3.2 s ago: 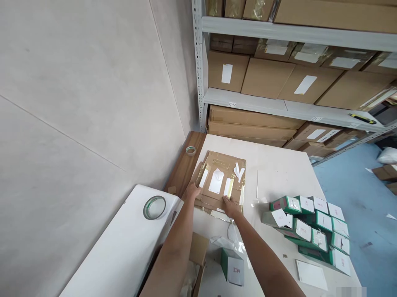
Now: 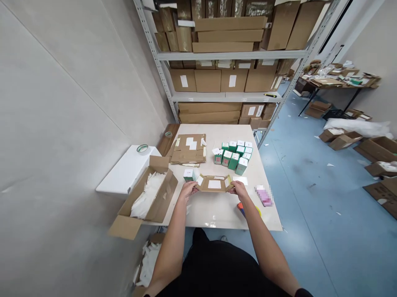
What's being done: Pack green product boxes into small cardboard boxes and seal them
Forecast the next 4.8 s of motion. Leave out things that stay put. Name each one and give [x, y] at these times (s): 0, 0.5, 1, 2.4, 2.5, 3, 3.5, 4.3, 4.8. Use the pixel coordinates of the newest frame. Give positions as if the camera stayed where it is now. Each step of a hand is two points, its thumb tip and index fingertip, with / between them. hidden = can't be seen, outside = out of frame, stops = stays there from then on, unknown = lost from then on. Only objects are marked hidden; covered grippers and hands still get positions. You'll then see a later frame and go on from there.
small brown cardboard box: [214, 183] [216, 174] [213, 168] [209, 186] [210, 189] [203, 189] [216, 193] [215, 194] [218, 190]
left hand: [199, 183]/[198, 184] [201, 192]/[199, 186] [200, 183]/[194, 177] [197, 190]/[194, 190] [199, 191]/[196, 191] [206, 189]/[196, 183] [199, 181]/[189, 177] [200, 191]/[195, 186] [206, 192]/[201, 188]
right hand: [230, 184]/[232, 185] [232, 193]/[233, 189] [233, 188]/[232, 181] [225, 191]/[226, 182] [223, 194]/[223, 185] [217, 211]/[213, 200] [234, 202]/[228, 198] [234, 195]/[234, 187] [229, 194]/[237, 186]

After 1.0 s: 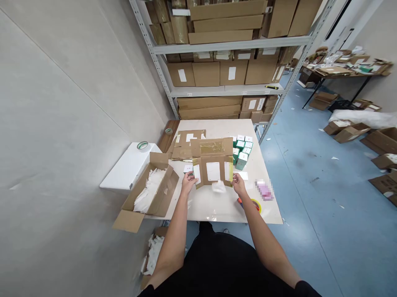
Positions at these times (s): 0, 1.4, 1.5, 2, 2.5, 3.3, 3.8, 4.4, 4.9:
small brown cardboard box: [212, 163] [209, 180] [209, 184] [203, 184] [215, 188] stops
left hand: [199, 178]/[194, 172] [197, 185]/[194, 184] [199, 186]/[195, 186] [206, 184]/[196, 178] [198, 176]/[189, 172] [200, 185]/[195, 181] [206, 186]/[201, 183] [208, 193]/[204, 187] [209, 190]/[205, 188]
right hand: [232, 183]/[231, 176] [225, 185]/[225, 177] [222, 188]/[222, 179] [217, 205]/[213, 194] [233, 196]/[228, 192] [233, 189]/[233, 181] [228, 188]/[236, 180] [229, 190]/[232, 189] [229, 190]/[229, 186]

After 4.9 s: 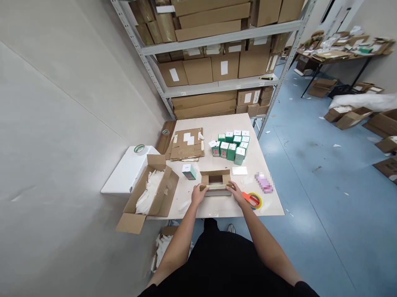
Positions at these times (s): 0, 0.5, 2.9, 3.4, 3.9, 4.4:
small brown cardboard box: [216, 183] [217, 183] [217, 189] [217, 190] [217, 190] [215, 194]
orange and blue tape dispenser: [252, 200] [252, 200] [251, 197] [250, 203] [251, 191] [223, 185]
left hand: [208, 187]/[204, 186] [211, 186]/[204, 172] [210, 189]/[205, 183] stops
right hand: [228, 186]/[228, 182] [227, 188]/[233, 178] [244, 199]/[247, 196] [247, 210]/[248, 203] [248, 199]/[248, 195] [222, 191]/[221, 187]

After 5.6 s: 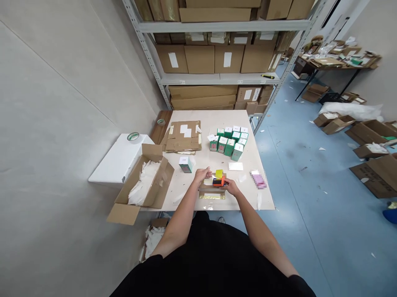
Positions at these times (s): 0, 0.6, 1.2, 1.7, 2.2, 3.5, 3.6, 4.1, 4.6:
orange and blue tape dispenser: [219, 179] [214, 178] [217, 181] [213, 179] [212, 178] [236, 178] [240, 178] [239, 182] [246, 188]
left hand: [210, 166]/[211, 173] [198, 169]/[197, 166] [197, 178]/[195, 176] [195, 179]/[192, 177] [199, 179]/[198, 179] [205, 185]/[203, 173] stops
right hand: [219, 189]/[218, 183] [216, 185]/[214, 178] [220, 182]/[220, 180] [213, 180]/[215, 180] [213, 178]/[215, 178] [236, 179]/[241, 179] [240, 179]/[245, 179] [238, 183]/[243, 182] [244, 192]/[246, 190]

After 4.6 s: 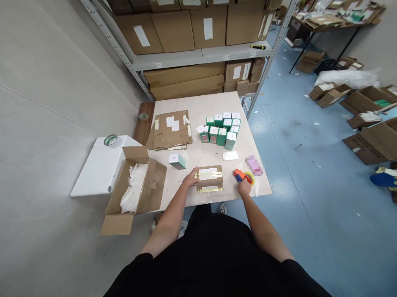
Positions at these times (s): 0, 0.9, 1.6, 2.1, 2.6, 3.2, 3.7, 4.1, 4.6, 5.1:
small brown cardboard box: [209, 179] [209, 177] [208, 181] [207, 171] [203, 169] [204, 163] [203, 166] [204, 168] [209, 170] [201, 176]
left hand: [200, 181]/[197, 167] [202, 174]/[192, 167] [198, 173]/[192, 169] [200, 178]/[193, 171] [199, 178]/[189, 168] [193, 172]/[190, 162] [201, 175]/[197, 174] [203, 179]/[200, 177] [205, 182]/[202, 180] [199, 191]/[195, 188]
right hand: [241, 181]/[243, 179] [218, 174]/[221, 173] unknown

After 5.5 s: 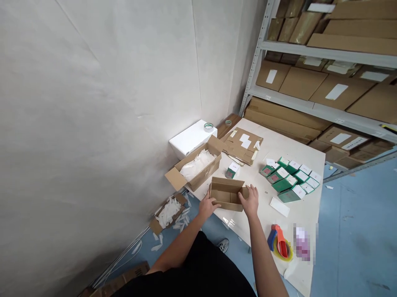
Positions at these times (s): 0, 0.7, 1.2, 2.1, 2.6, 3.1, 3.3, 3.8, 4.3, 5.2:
small brown cardboard box: [228, 194] [206, 199] [204, 202] [239, 197] [254, 195] [251, 193] stops
green and white product box: [233, 171] [233, 171] [233, 171] [233, 171] [233, 171] [233, 171] [231, 168] [227, 166] [244, 169] [252, 192]
white foam padding piece: hidden hidden hidden [241, 192] [251, 194] [251, 194] [251, 194] [251, 194] hidden hidden
left hand: [221, 205]/[217, 203] [199, 210]/[197, 208] [197, 212]/[195, 209] [231, 205]/[229, 201] [244, 200]/[244, 196] unknown
right hand: [240, 192]/[245, 186] [189, 180]/[188, 168] unknown

